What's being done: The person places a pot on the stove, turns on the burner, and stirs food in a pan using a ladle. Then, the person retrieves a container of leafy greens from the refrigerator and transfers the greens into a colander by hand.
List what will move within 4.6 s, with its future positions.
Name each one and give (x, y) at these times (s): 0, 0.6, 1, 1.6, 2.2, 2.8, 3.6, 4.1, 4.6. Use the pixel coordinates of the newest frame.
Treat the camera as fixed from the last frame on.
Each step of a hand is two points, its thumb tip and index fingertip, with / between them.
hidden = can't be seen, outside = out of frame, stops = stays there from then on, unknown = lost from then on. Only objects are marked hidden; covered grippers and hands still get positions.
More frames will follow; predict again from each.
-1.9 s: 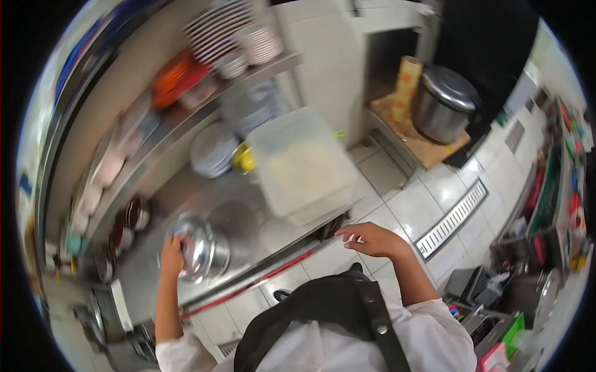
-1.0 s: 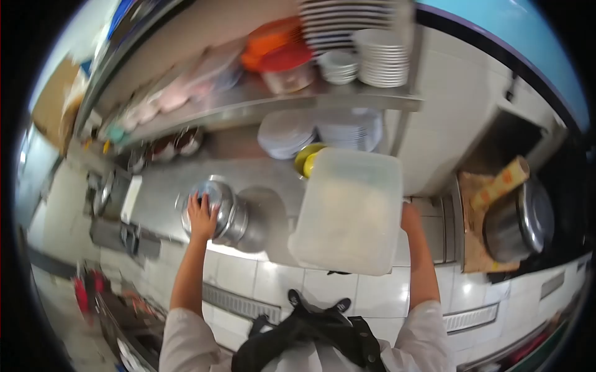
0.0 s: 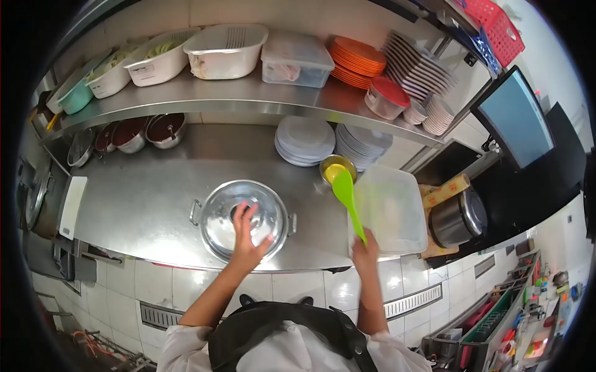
shiny steel pot with black-knobbed lid: (244, 221) (240, 212) (226, 214) (80, 267) hidden hidden hidden hidden hidden
green plastic rice paddle: (347, 197) (323, 164) (305, 169) hidden hidden hidden hidden hidden hidden
left hand: (268, 237)/(256, 209) (193, 216)/(182, 204) (189, 204)/(190, 213) (64, 275)/(71, 280) unknown
right hand: (361, 237)/(361, 228) (320, 189)/(325, 190) (282, 202)/(284, 213) (101, 214)/(105, 224) unknown

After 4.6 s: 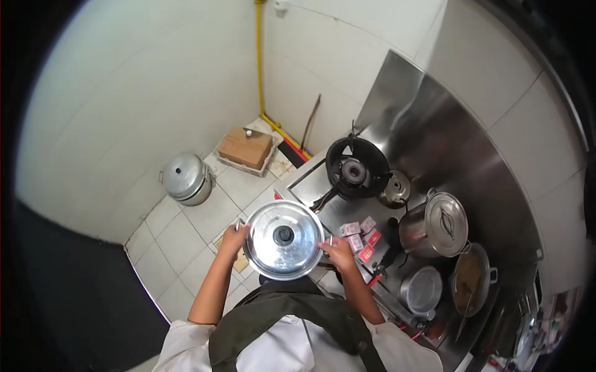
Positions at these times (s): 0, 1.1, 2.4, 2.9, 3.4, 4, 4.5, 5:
shiny steel pot with black-knobbed lid: (284, 240) (375, 158) (370, 162) stops
left hand: (249, 226)/(244, 232) (356, 111)/(352, 118) (357, 115)/(353, 123) (351, 115)/(348, 119) (353, 122)/(352, 123) (351, 123)/(351, 123) (342, 119)/(341, 119) (228, 224)/(225, 226)
right hand: (320, 246)/(325, 246) (403, 164)/(399, 165) (394, 165)/(390, 165) (393, 164)/(389, 165) (393, 166)/(390, 168) (393, 166)/(391, 168) (390, 163)/(393, 167) (293, 211)/(301, 194)

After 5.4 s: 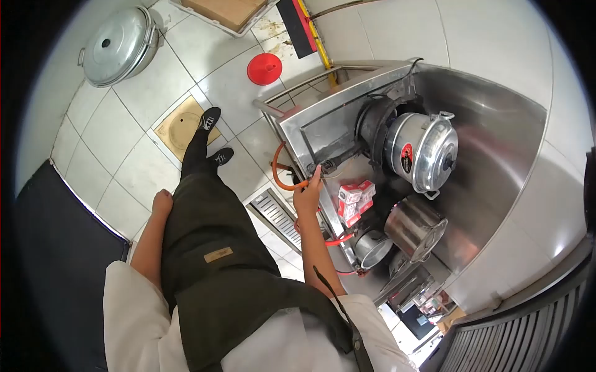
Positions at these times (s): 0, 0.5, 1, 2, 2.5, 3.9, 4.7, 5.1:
reddish-brown cloth: hidden hidden hidden hidden hidden (380, 297) (374, 306) (391, 306)
left hand: (169, 194)/(167, 195) (171, 188)/(171, 189) (173, 185)/(172, 186) (172, 176)/(171, 177) (173, 150)/(169, 151) (328, 280)/(321, 271) (375, 309)/(371, 306) (391, 308)/(389, 305)
right hand: (301, 188)/(322, 168) (301, 187)/(323, 165) (300, 187)/(322, 165) (299, 184)/(323, 163) (297, 206)/(320, 188) (344, 305)/(342, 304) (374, 308)/(379, 303) (389, 319)/(394, 313)

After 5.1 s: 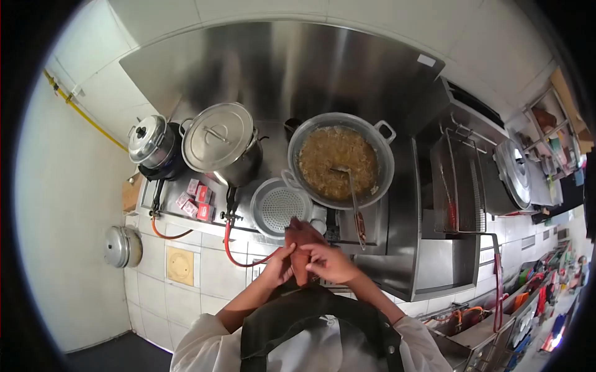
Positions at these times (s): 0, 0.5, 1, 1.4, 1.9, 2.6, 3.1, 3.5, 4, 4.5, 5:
reddish-brown cloth: (302, 244) (205, 182) (213, 122) (217, 126) (203, 80) (218, 124) (221, 126) (207, 116) (271, 203) (267, 214) (285, 176)
flat steel stockpot lid: (218, 137) (218, 137) (218, 138) (219, 137) (197, 93) (214, 136) stops
long metal ladle: (354, 200) (354, 200) (354, 200) (354, 200) (354, 200) (354, 200) (354, 200) (354, 200) (354, 188) (377, 158) (352, 154)
left hand: (292, 245)/(303, 245) (196, 196)/(197, 184) (202, 128)/(210, 118) (208, 139)/(219, 126) (190, 93)/(192, 84) (210, 130)/(221, 116) (206, 136)/(214, 128) (200, 112)/(204, 113) (248, 181)/(271, 169) (262, 214)/(261, 214) (292, 183)/(291, 172)
right hand: (310, 268)/(305, 248) (326, 218)/(329, 206) (355, 231)/(359, 215) (366, 233)/(372, 218) (371, 233)/(375, 219) (372, 240)/(377, 227) (364, 238)/(370, 225) (363, 236)/(370, 222) (357, 219)/(370, 209) (386, 181)/(392, 179) (358, 176)/(362, 178)

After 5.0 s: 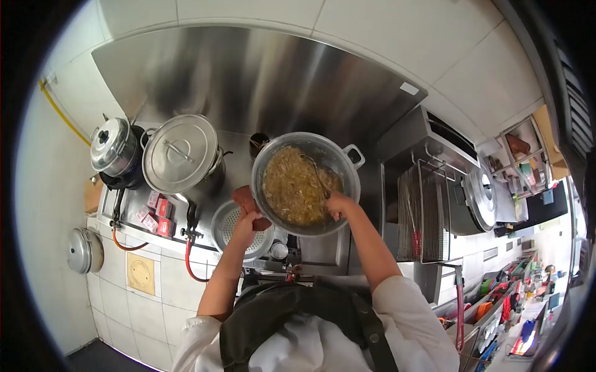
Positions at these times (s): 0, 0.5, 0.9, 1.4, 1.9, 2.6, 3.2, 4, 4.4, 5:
long metal ladle: (319, 179) (320, 202) (328, 223) (318, 192) (335, 172) (321, 215) (331, 216) (324, 183) (333, 168) (296, 180)
left hand: (257, 215)/(256, 201) (243, 196)/(245, 196) (252, 192)/(241, 193) (252, 193)/(240, 190) (247, 192)/(239, 189) stops
right hand: (324, 205)/(328, 207) (338, 230)/(339, 214) (354, 260)/(355, 250) (330, 220)/(337, 209) (343, 196)/(350, 190) (320, 229)/(324, 223) (362, 241)/(362, 233) (336, 210)/(340, 206) (338, 188)/(344, 183) (310, 207)/(312, 193)

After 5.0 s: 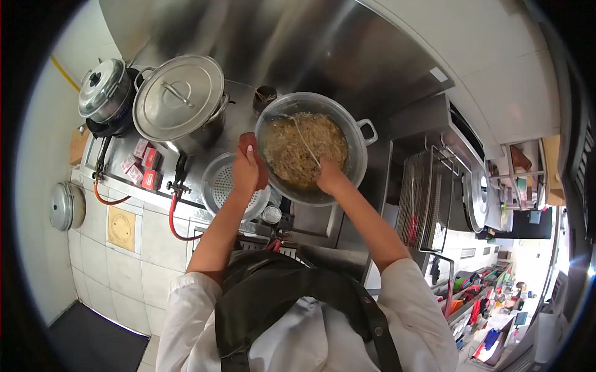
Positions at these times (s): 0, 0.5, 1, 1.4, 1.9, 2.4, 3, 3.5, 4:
long metal ladle: (305, 141) (311, 177) (351, 197) (364, 155) (333, 181) (327, 173) (348, 202) (332, 157) (312, 150)
right hand: (319, 173)/(322, 158) (339, 206)/(339, 197) (378, 229)/(379, 219) (373, 187)/(380, 176) (331, 185)/(338, 186) (343, 202)/(346, 195) (373, 236)/(374, 225) (343, 191)/(350, 183) (321, 184)/(331, 175)

